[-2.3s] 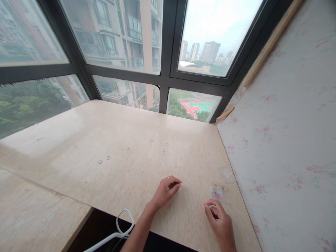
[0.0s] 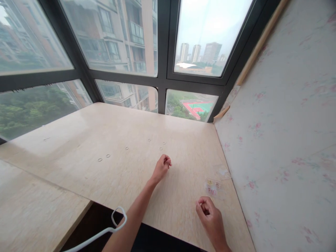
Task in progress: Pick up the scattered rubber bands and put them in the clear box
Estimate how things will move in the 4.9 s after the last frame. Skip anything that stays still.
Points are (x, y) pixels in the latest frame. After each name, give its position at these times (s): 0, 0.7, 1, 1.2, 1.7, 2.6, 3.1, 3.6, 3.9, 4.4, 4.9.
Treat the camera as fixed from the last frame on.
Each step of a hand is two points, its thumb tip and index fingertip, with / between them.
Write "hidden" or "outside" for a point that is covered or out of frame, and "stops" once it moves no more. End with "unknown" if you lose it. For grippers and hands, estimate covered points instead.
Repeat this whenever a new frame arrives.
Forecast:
left hand: (169, 160)/(170, 162) (216, 179)/(219, 182) (220, 186)/(222, 189) (221, 187)/(224, 190) (192, 175)/(194, 176) (185, 180)/(189, 181) (184, 183)/(188, 184) (181, 185)/(186, 189) (181, 186)/(185, 189) (181, 186)/(187, 186) (184, 184)/(188, 187)
right hand: (197, 202)/(198, 206) (192, 208)/(189, 206) (191, 209)/(184, 199) (192, 209)/(186, 199) (191, 207)/(189, 208) (192, 206)/(189, 207) (189, 200)/(185, 202) (160, 149)/(158, 145) (159, 153)/(161, 150) (172, 160)/(172, 162) (229, 184)/(227, 185)

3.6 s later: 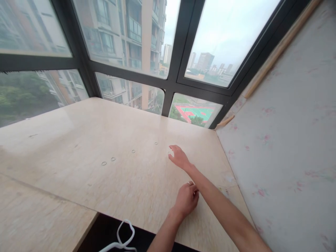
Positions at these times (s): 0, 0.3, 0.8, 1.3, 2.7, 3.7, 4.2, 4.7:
left hand: (196, 193)/(201, 196) (196, 193)/(200, 196) (196, 193)/(202, 193) (199, 192)/(202, 194) (153, 151)/(153, 151) (158, 147)/(160, 148) (199, 175)/(204, 176) (221, 185)/(223, 185)
right hand: (171, 154)/(169, 149) (169, 157)/(170, 155) (186, 166)/(186, 168) (243, 192)/(240, 192) (232, 216)/(234, 224) (229, 215)/(229, 222) (231, 217)/(229, 222) (225, 217)/(221, 215)

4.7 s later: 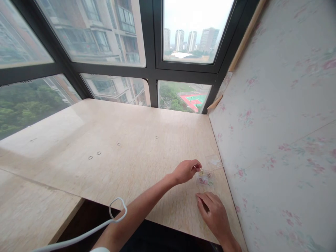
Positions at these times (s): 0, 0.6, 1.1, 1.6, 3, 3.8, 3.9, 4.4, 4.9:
left hand: (198, 170)/(201, 169) (206, 178)/(209, 179) (205, 179)/(209, 178) (206, 175)/(210, 176) (209, 178)/(212, 179) (195, 174)/(197, 175) (188, 174)/(190, 176) (179, 176)/(181, 177) (177, 181)/(178, 179)
right hand: (199, 199)/(195, 197) (200, 198)/(197, 197) (201, 197)/(197, 196) (201, 197)/(197, 196) (202, 196)/(198, 195) (202, 195)/(197, 195) (202, 195)/(197, 195) (198, 194)/(194, 194) (165, 151)/(163, 148)

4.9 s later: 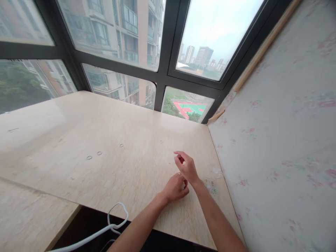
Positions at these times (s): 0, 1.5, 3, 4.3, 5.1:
small pale rubber band: (161, 141) hidden (219, 197) (221, 197) (222, 195)
left hand: (185, 188)/(187, 187) (180, 184)/(184, 184) stops
right hand: (176, 157)/(173, 154) (186, 164)/(189, 174) (226, 200)/(221, 200) (226, 201)/(224, 203) (227, 197)/(224, 196)

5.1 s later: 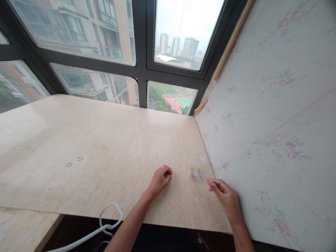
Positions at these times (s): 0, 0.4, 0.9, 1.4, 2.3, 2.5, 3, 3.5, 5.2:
right hand: (210, 182)/(208, 182) (212, 181)/(210, 180) (211, 180)/(211, 175) (212, 179)/(212, 173) (210, 180)/(208, 175) (209, 180)/(207, 176) (206, 180)/(206, 174) (201, 194)/(197, 194) unknown

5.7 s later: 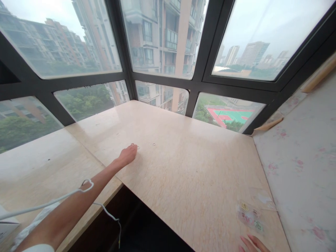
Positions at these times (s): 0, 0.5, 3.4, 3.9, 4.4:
small dark rubber band: (154, 144) (154, 144) (158, 148) (183, 146) (262, 204)
left hand: (133, 151)/(136, 151) (183, 169)/(183, 171) (200, 177)/(202, 176) (198, 180)/(199, 184) (202, 179)/(202, 183)

